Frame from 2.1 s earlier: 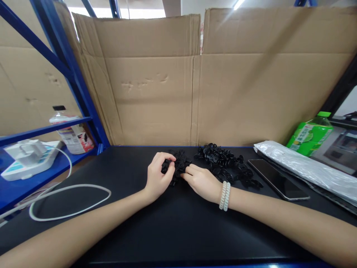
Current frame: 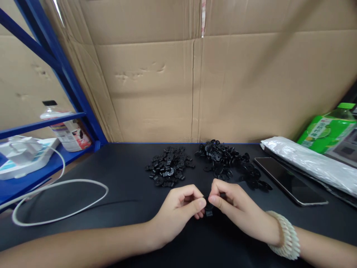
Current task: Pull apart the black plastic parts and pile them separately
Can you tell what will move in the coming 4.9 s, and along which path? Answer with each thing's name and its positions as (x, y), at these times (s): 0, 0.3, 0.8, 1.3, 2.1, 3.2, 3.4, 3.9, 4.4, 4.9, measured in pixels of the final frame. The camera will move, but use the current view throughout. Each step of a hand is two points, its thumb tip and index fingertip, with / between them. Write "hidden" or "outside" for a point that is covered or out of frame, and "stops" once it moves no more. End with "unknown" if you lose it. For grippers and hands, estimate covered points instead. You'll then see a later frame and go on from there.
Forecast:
black plastic part: (208, 206) (208, 206) (199, 183) hidden hidden hidden hidden hidden hidden hidden
black plastic part: hidden hidden hidden hidden (216, 175) (206, 197) (207, 199) (204, 194) (164, 153) hidden
left hand: (210, 202)/(205, 210) (210, 202)/(206, 209) (196, 182)/(199, 182) (192, 187)/(201, 184) (202, 206)/(211, 200) (207, 199)/(207, 194) (207, 198)/(208, 196) (201, 189)/(204, 188) (164, 150)/(166, 150) (199, 197)/(208, 196)
right hand: (207, 195)/(219, 207) (207, 194)/(220, 206) (210, 186)/(214, 199) (239, 148)/(240, 156) (228, 178)/(223, 180) (207, 198)/(214, 199) (206, 198)/(213, 203) (207, 193)/(210, 200) (215, 181)/(216, 192) (234, 163)/(234, 165)

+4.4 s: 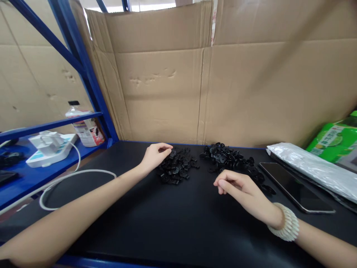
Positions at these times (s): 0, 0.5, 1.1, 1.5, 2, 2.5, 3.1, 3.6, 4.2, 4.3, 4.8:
black plastic part: hidden hidden hidden (221, 182) (213, 189) (210, 193) (212, 198) (212, 198) (172, 156) hidden hidden
left hand: (171, 149)/(173, 149) (202, 193)/(211, 194) (204, 196)/(213, 200) (212, 203)/(211, 191) (207, 188)/(204, 191) (209, 190)/(207, 195) (211, 195)/(207, 198) (213, 192)/(206, 198) (172, 154)/(172, 157) (175, 155)/(177, 155) (207, 210)/(217, 210)
right hand: (218, 180)/(219, 190) (238, 165)/(238, 167) (251, 179)/(244, 180) (225, 180)/(233, 180) (211, 202)/(206, 187) (210, 198)/(219, 198) (211, 189)/(221, 202) (211, 189)/(219, 201) (212, 185)/(212, 198) (213, 185)/(212, 198) (258, 159)/(265, 164)

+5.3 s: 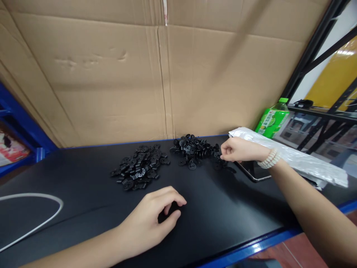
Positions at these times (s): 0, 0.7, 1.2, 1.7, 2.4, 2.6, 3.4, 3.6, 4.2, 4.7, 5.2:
black plastic part: (221, 161) (183, 200) (180, 198) (178, 200) (131, 151) (135, 154) hidden hidden hidden hidden hidden
black plastic part: hidden hidden hidden hidden hidden hidden hidden hidden (215, 157) (179, 188) (178, 186)
left hand: (176, 211)/(187, 209) (184, 219)/(178, 200) (181, 200)/(179, 192) (179, 193)/(173, 191) (133, 149)/(134, 148) (133, 151)/(135, 150) (171, 203)/(183, 201) (170, 203)/(182, 202) (172, 202)/(181, 199) (175, 187)/(183, 181) (176, 189)/(175, 186)
right hand: (222, 158)/(230, 160) (187, 197)/(193, 197) (180, 191)/(188, 199) (176, 192)/(187, 205) (183, 179)/(186, 195) (181, 180)/(186, 197) (217, 154)/(223, 157) (229, 161)/(230, 158) (217, 162)/(214, 157) (186, 194)/(176, 196) (181, 195)/(180, 191)

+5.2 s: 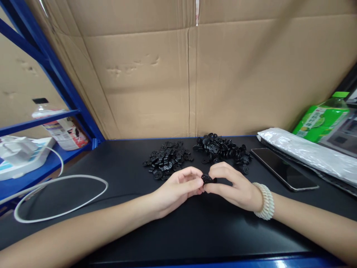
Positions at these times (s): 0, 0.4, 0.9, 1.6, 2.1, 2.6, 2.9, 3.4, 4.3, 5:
black plastic part: (207, 180) (204, 179) (204, 185) (205, 188) (163, 146) hidden hidden hidden hidden hidden
black plastic part: hidden hidden hidden hidden hidden hidden hidden (217, 157) (204, 186) (204, 190)
left hand: (206, 182)/(203, 180) (205, 182)/(199, 184) (207, 185)/(196, 183) (206, 183)/(195, 185) (163, 144)/(163, 143) (193, 182)/(201, 179) (202, 197)/(208, 191) (200, 196)/(208, 184) (208, 191)/(199, 188) (208, 184)/(201, 189)
right hand: (210, 189)/(208, 185) (208, 188)/(206, 173) (205, 181)/(213, 193) (205, 180)/(214, 195) (210, 175)/(209, 189) (229, 148)/(225, 161) (227, 153)/(223, 152) (222, 156)/(220, 157) (205, 184)/(209, 188) (204, 183)/(211, 190)

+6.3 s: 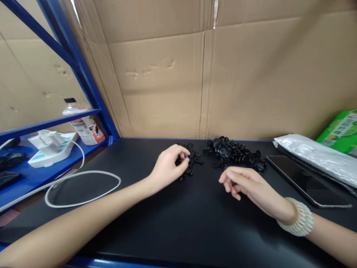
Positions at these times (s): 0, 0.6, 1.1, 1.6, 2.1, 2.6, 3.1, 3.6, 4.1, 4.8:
black plastic part: hidden hidden hidden hidden (216, 169) (221, 179) (213, 188) (213, 193) (214, 193) (177, 148)
left hand: (187, 161)/(191, 157) (211, 205)/(218, 201) (211, 205)/(218, 202) (212, 204)/(219, 204) (212, 205)/(219, 205) (213, 191)/(211, 173) (212, 182)/(210, 178) (213, 185)/(211, 184) (213, 183)/(212, 182) (178, 147)/(179, 148)
right hand: (226, 169)/(222, 182) (227, 172)/(219, 161) (226, 169)/(219, 161) (221, 172)/(214, 167) (218, 179)/(214, 177) (226, 174)/(222, 178) (217, 183)/(218, 189) (215, 187)/(221, 197) (215, 185)/(221, 196) (232, 165)/(230, 178)

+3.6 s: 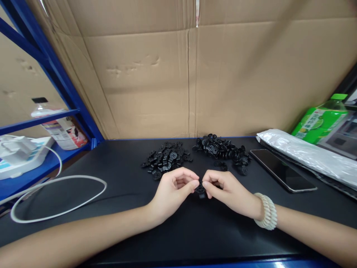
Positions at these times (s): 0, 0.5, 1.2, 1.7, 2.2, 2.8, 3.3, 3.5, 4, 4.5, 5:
black plastic part: (201, 190) (201, 190) (165, 149) hidden hidden hidden hidden hidden hidden hidden hidden
black plastic part: hidden hidden hidden hidden (219, 167) (205, 190) (202, 189) (203, 190) (203, 194) (203, 189) (203, 193)
left hand: (201, 183)/(198, 182) (200, 181)/(200, 180) (166, 147)/(168, 148) (201, 199)/(209, 201) (198, 194)/(207, 196) (205, 205)/(204, 192) (203, 189)/(195, 186) (205, 191)/(198, 183) (207, 193)/(199, 188) (206, 187)/(203, 187) (206, 189)/(202, 194)
right hand: (202, 184)/(208, 193) (202, 183)/(208, 193) (217, 161)/(216, 174) (232, 164)/(220, 160) (221, 171)/(216, 172) (205, 191)/(201, 188) (203, 186)/(210, 196) (203, 187)/(209, 199) (203, 187)/(214, 203) (204, 181)/(214, 198) (204, 184)/(213, 201)

